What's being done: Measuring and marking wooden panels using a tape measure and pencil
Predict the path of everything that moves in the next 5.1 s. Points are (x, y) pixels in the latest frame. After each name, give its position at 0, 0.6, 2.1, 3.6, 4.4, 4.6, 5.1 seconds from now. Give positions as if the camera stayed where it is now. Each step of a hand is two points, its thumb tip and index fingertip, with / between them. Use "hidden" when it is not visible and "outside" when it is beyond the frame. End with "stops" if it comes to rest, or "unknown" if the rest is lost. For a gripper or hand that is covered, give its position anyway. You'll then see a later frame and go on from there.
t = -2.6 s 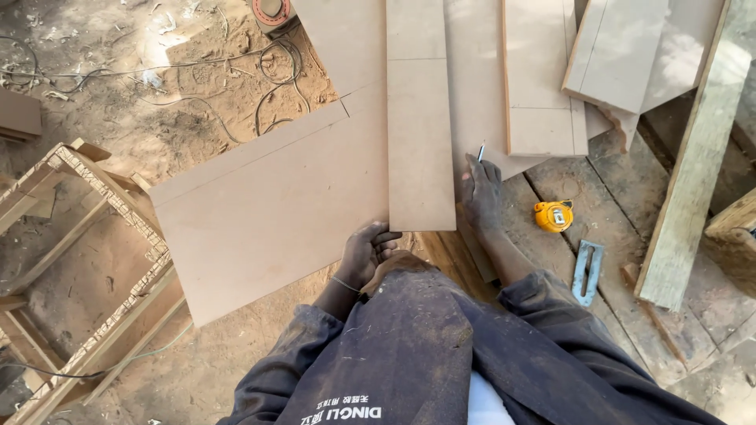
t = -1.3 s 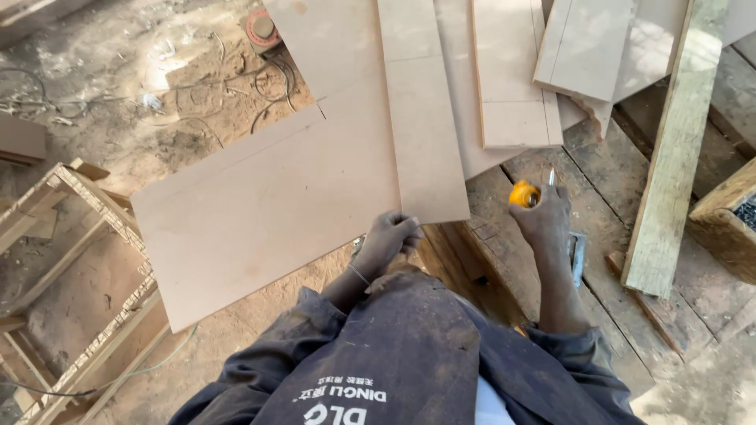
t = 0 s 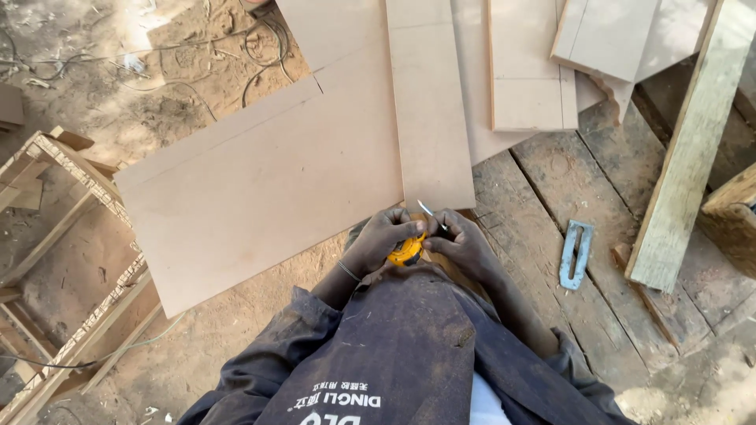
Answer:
yellow tape measure: (406, 249) (370, 210) (411, 218) (402, 200) stops
white pencil: (430, 214) (516, 161) (512, 172) (506, 162) stops
left hand: (426, 227)/(413, 231) (390, 195)/(383, 191) (419, 194)/(421, 194) (418, 180)/(424, 181) stops
right hand: (419, 243)/(427, 231) (496, 169)/(502, 165) (498, 180)/(496, 177) (491, 169)/(491, 167) stops

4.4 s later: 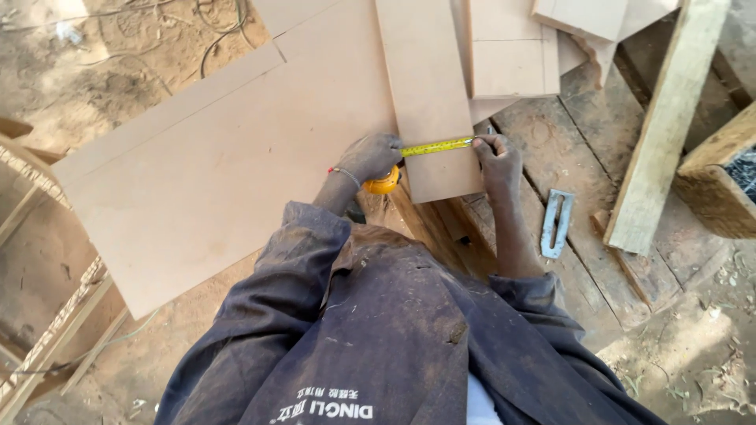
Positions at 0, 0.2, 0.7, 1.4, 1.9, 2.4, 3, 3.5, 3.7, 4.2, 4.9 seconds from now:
white pencil: (490, 132) (492, 132) (491, 132) (457, 141) (431, 148) (426, 151) (428, 151) (427, 152) (429, 150) (447, 153) (483, 160)
right hand: (477, 137)/(477, 135) (475, 140)/(475, 137) (475, 140)/(475, 138) (476, 142)/(475, 138) (437, 140)/(429, 142) (424, 150)/(419, 148) (421, 153)/(418, 149) (421, 152)/(418, 150) (422, 150)/(420, 148) (433, 153)/(430, 148) (461, 163)/(476, 152)

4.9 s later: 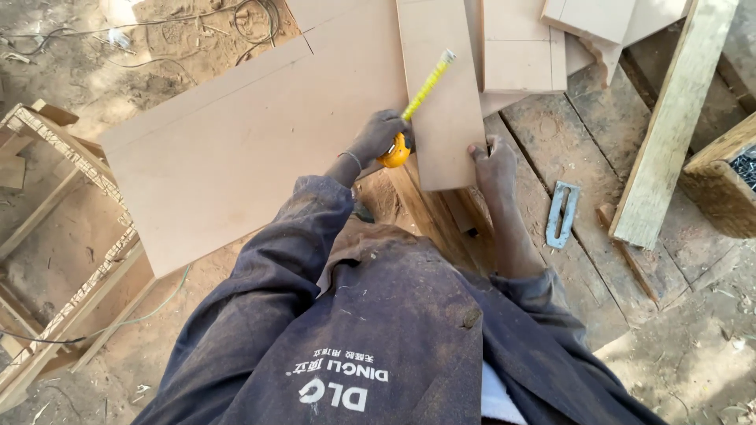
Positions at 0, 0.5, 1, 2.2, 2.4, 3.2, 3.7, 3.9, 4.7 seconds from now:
yellow tape measure: (395, 151) (401, 131) (381, 157) (367, 78) (377, 95) (381, 91) (341, 63) (320, 42) (300, 15)
white pencil: (489, 146) (538, 330) hidden (493, 75) (498, 102) (457, 57) (432, 28) (451, 57) outside
long narrow MDF board: (442, 92) (464, 169) (497, 179) (429, 58) (434, 84) (412, 54) (410, 55) (421, 72) (397, 55)
left hand: (406, 127)/(410, 129) (403, 106)/(398, 109) (382, 128)/(388, 132) (363, 46)/(367, 49) (381, 67)/(381, 73) (389, 63)/(393, 70) (352, 35)/(355, 41) (320, 6)/(324, 16) outside
right hand: (468, 148)/(483, 140) (516, 335)/(522, 324) (622, 299)/(635, 312) (440, 107)/(486, 72) (452, 135)/(491, 101) (412, 76)/(452, 34) (387, 79)/(427, 26) (405, 108)/(448, 56) (401, 7)/outside

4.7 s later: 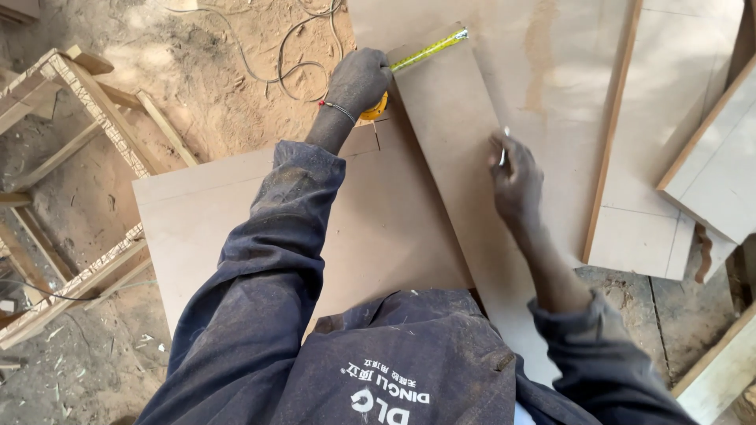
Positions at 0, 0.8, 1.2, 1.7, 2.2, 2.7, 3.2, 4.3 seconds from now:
yellow tape measure: (373, 107) (367, 103) (366, 102) (365, 104) (365, 103) (364, 105) (376, 125) (443, 235)
white pencil: (503, 148) (426, 48) (414, 53) (412, 56) (412, 58) (410, 56) (536, 198) (555, 223)
long narrow MDF board: (478, 201) (478, 201) (478, 201) (478, 201) (478, 201) (478, 201) (478, 201) (518, 254)
left hand: (379, 74)/(385, 78) (379, 75)/(384, 82) (375, 74)/(375, 78) (376, 75)/(376, 79) (376, 75)/(379, 78) (374, 76)/(371, 78) (379, 85)/(378, 92) (459, 205)/(456, 206)
right hand: (493, 156)/(496, 134) (424, 50)/(414, 51) (411, 55)/(403, 57) (410, 58)/(402, 60) (413, 62)/(403, 66) (406, 57)/(398, 58) (531, 195)/(524, 186) (479, 250)/(547, 217)

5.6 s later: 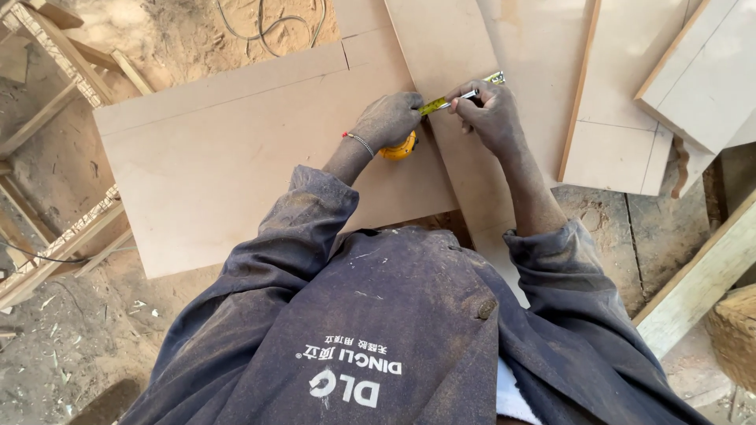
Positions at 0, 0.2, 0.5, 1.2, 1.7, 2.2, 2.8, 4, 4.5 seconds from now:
yellow tape measure: (399, 146) (400, 147) (402, 146) (403, 146) (403, 145) (404, 147) (422, 130) (360, 290) outside
white pencil: (459, 99) (458, 101) (456, 103) (449, 106) (451, 105) (453, 102) (573, 272) hidden hidden
long narrow MDF board: (475, 159) (475, 159) (475, 159) (475, 159) (475, 159) (475, 159) (496, 184) (488, 239) (435, 186)
left hand: (417, 114)/(426, 109) (419, 115)/(426, 110) (417, 115)/(425, 115) (409, 117)/(414, 124) (409, 116)/(415, 122) (409, 116)/(415, 123) (427, 102)/(433, 105) (364, 272)/(377, 270) (238, 413)/(245, 419)
right hand: (457, 103)/(451, 101) (455, 105)/(449, 101) (453, 107)/(446, 103) (449, 109)/(443, 108) (451, 108)/(442, 107) (450, 105)/(443, 106) (543, 270)/(567, 264) (511, 262)/(507, 219) (512, 104)/(503, 83)

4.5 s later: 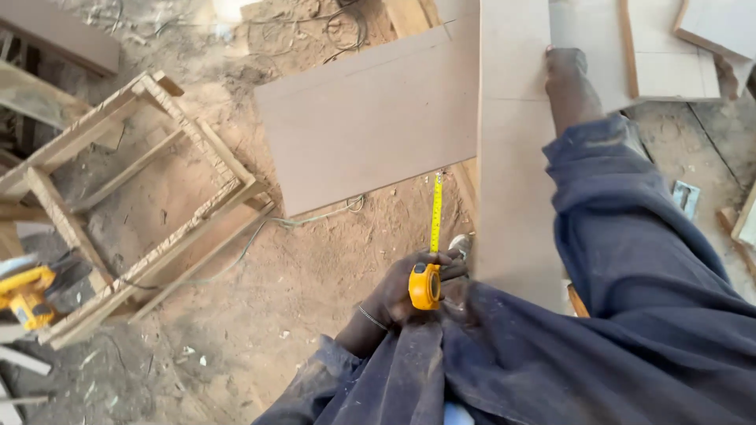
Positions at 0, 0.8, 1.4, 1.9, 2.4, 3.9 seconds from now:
yellow tape measure: (424, 287) (205, 341) (222, 254) (464, 112) (430, 92) (444, 71)
white pencil: hidden hidden (438, 148) (491, 66) outside outside
long narrow MDF board: (517, 153) (358, 165) (370, 137) stops
left hand: (437, 259)/(445, 263) (208, 319)/(217, 315) (218, 226)/(227, 223) (472, 88)/(472, 98) (432, 73)/(427, 82) (434, 54)/(430, 66)
right hand: (574, 76)/(562, 65) (374, 197)/(370, 202) (426, 147)/(417, 150) (477, 66)/(481, 80) outside outside

